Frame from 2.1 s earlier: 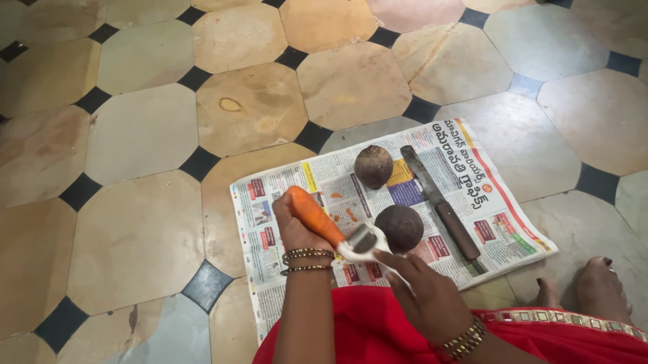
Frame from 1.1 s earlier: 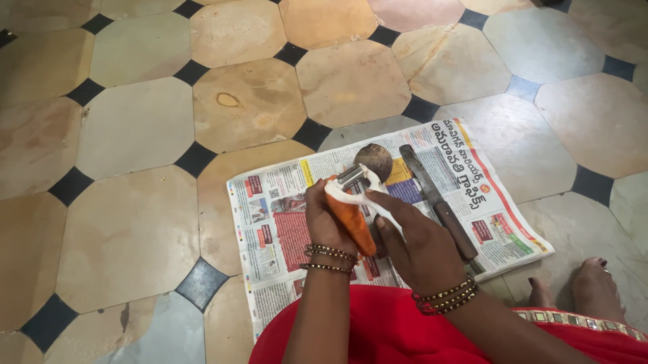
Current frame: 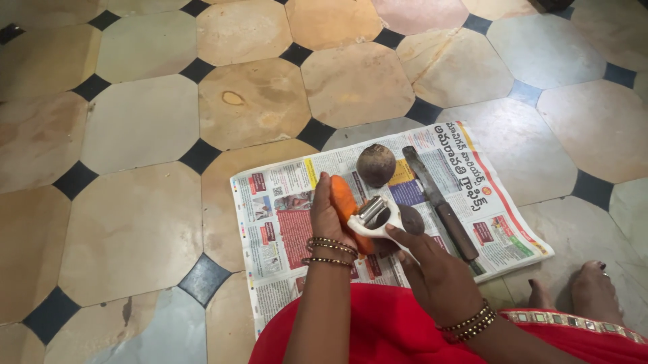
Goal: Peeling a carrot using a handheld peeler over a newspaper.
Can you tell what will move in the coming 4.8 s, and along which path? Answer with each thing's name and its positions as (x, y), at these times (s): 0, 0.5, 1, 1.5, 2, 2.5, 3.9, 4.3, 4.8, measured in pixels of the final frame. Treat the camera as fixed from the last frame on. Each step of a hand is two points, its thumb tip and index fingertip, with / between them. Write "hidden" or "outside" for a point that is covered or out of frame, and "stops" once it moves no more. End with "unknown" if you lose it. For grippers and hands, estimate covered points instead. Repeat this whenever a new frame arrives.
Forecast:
orange carrot: (348, 212) (331, 208) (322, 208) (313, 204) (326, 200) (311, 198) (340, 206) (329, 202) (341, 203)
white handheld peeler: (386, 229) (382, 215) (391, 238) (383, 247) (373, 234) (383, 231) (385, 199) (379, 235) (364, 196)
left hand: (321, 175)/(338, 177) (288, 183)/(313, 183) (280, 182)/(305, 181) (270, 174)/(296, 190) (287, 169)/(313, 172) (258, 181)/(284, 174) (309, 178)/(330, 177) (297, 177)/(316, 175) (308, 173)/(326, 169)
right hand: (403, 258)/(393, 226) (397, 242)/(391, 210) (407, 267)/(401, 240) (400, 269)/(392, 240) (387, 261)/(382, 233) (398, 257)/(393, 228) (403, 225)/(397, 190) (399, 256)/(387, 223) (381, 223)/(375, 186)

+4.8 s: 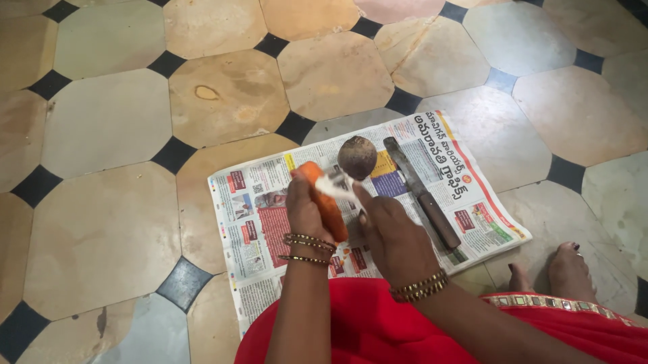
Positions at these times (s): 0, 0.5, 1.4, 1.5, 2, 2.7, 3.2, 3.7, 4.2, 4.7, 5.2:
orange carrot: (325, 201) (328, 194) (323, 196) (321, 195) (337, 208) (336, 206) (330, 205) (321, 202) (324, 201) (327, 202) (324, 212)
white handheld peeler: (347, 193) (351, 180) (358, 214) (368, 229) (352, 188) (351, 193) (374, 215) (365, 236) (362, 224) (357, 221) (385, 219)
left hand: (290, 171)/(310, 166) (293, 166)/(313, 159) (292, 171)/(313, 165) (287, 168)/(308, 163) (311, 166)/(325, 163) (307, 165)/(324, 165) (294, 174)/(319, 168) (282, 178)/(306, 175) (286, 178)/(311, 175) (298, 173)/(307, 174) (297, 190)/(308, 185)
right hand: (364, 221)/(358, 183) (370, 211)/(364, 174) (376, 239)/(368, 207) (385, 252)/(375, 219) (365, 216)/(361, 180) (367, 219)/(361, 185) (390, 241)/(382, 208) (380, 260)/(372, 229) (377, 250)/(371, 219) (372, 247)/(366, 218) (405, 254)/(406, 212)

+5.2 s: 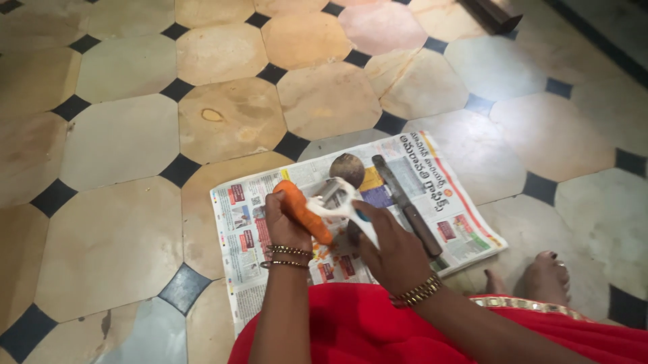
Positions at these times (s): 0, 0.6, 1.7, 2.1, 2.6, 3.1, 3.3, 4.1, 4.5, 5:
orange carrot: (303, 211) (300, 243) (293, 226) (291, 228) (280, 226) (294, 230) (279, 221) (292, 240) (279, 240) (279, 235)
white handheld peeler: (344, 208) (333, 210) (325, 248) (333, 237) (340, 248) (334, 237) (337, 248) (326, 250) (339, 263) (325, 252)
left hand: (278, 192)/(288, 189) (270, 226)/(280, 219) (256, 217)/(282, 199) (255, 217)/(279, 206) (249, 226)/(270, 206) (259, 222)/(282, 200) (250, 221)/(273, 202) (267, 236)/(281, 216) (256, 237)/(270, 223) (252, 229)/(266, 221)
right hand: (362, 238)/(360, 202) (350, 234)/(351, 210) (350, 273)/(348, 239) (348, 268)/(348, 232) (356, 276)/(353, 248) (353, 272)/(352, 236) (355, 278)/(353, 246) (343, 286)/(346, 247) (356, 298)/(357, 261) (344, 287)/(343, 250)

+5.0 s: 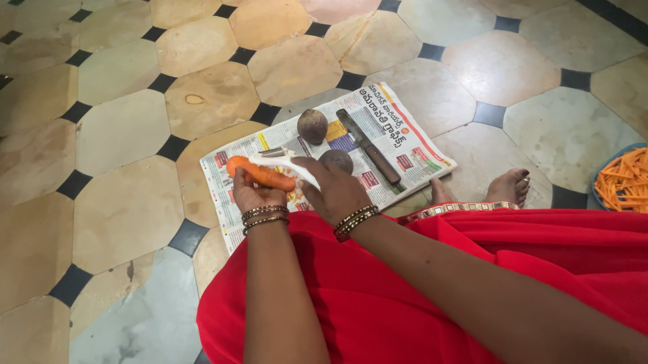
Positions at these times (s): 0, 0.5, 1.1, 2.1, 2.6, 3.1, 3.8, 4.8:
orange carrot: (260, 174) (240, 176) (257, 170) (252, 167) (261, 164) (261, 151) (255, 147) (267, 151)
white handheld peeler: (285, 162) (295, 177) (280, 162) (297, 167) (279, 150) (284, 139) (287, 138) (269, 117)
left hand: (235, 170)/(247, 164) (213, 176)/(229, 165) (227, 168)/(241, 152) (224, 170)/(241, 155) (232, 160)/(246, 151) (236, 138)/(251, 136) (228, 138)/(245, 134) (235, 141)/(249, 128)
right hand: (305, 188)/(299, 159) (316, 202)/(304, 176) (304, 187)/(299, 160) (321, 191)/(313, 167) (307, 175)/(300, 150) (302, 161)/(297, 139) (304, 156)/(302, 139) (290, 139)/(287, 116)

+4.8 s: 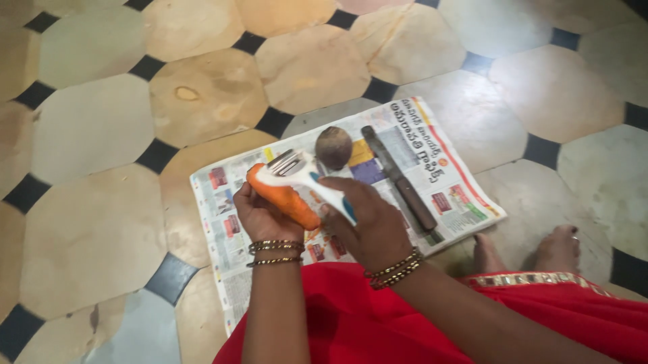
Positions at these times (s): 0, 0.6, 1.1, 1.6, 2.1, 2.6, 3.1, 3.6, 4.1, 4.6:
orange carrot: (283, 197) (267, 193) (277, 187) (284, 187) (280, 181) (283, 184) (300, 184) (295, 192) (305, 184) (302, 185)
white handheld peeler: (303, 178) (321, 212) (314, 208) (290, 178) (293, 163) (296, 165) (314, 164) (310, 169) (321, 175) (318, 164)
left hand: (243, 183)/(262, 165) (239, 177)/(252, 173) (241, 179)/(268, 168) (247, 171)/(260, 162) (246, 169)/(255, 160) (251, 167)/(255, 161) (278, 158)/(287, 155) (267, 166)/(286, 163) (279, 159)/(296, 158) (269, 161)/(292, 154)
right hand: (329, 211)/(328, 179) (341, 242)/(337, 215) (338, 238)/(335, 212) (317, 200)/(314, 171) (314, 180)/(317, 155) (317, 184)/(321, 156) (333, 182)/(339, 157) (324, 183)/(330, 162) (336, 192)/(336, 172) (333, 184)/(333, 161)

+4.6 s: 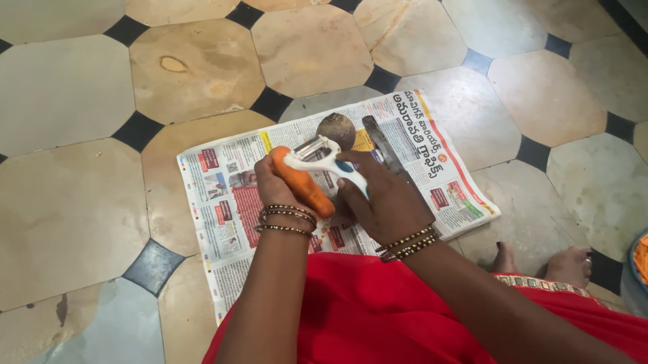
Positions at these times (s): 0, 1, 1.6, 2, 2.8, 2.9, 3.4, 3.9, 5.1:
orange carrot: (302, 183) (304, 183) (293, 177) (310, 199) (301, 179) (302, 178) (305, 179) (306, 179) (326, 197)
white handheld peeler: (328, 163) (314, 161) (343, 205) (314, 175) (329, 184) (331, 182) (333, 158) (320, 167) (333, 182)
left hand: (267, 154)/(292, 148) (266, 149)/(291, 144) (257, 154)/(282, 150) (275, 163)/(295, 154) (265, 151)/(288, 156) (265, 148)/(286, 154) (269, 151)/(289, 146) (272, 154)/(291, 147) (288, 159)/(308, 160)
right hand: (344, 186)/(344, 160) (334, 185)/(325, 156) (367, 232)/(350, 205) (335, 202)/(325, 169) (348, 216)/(335, 187) (349, 215)/(338, 186) (353, 183)/(342, 149) (344, 194)/(329, 165) (358, 221)/(343, 183)

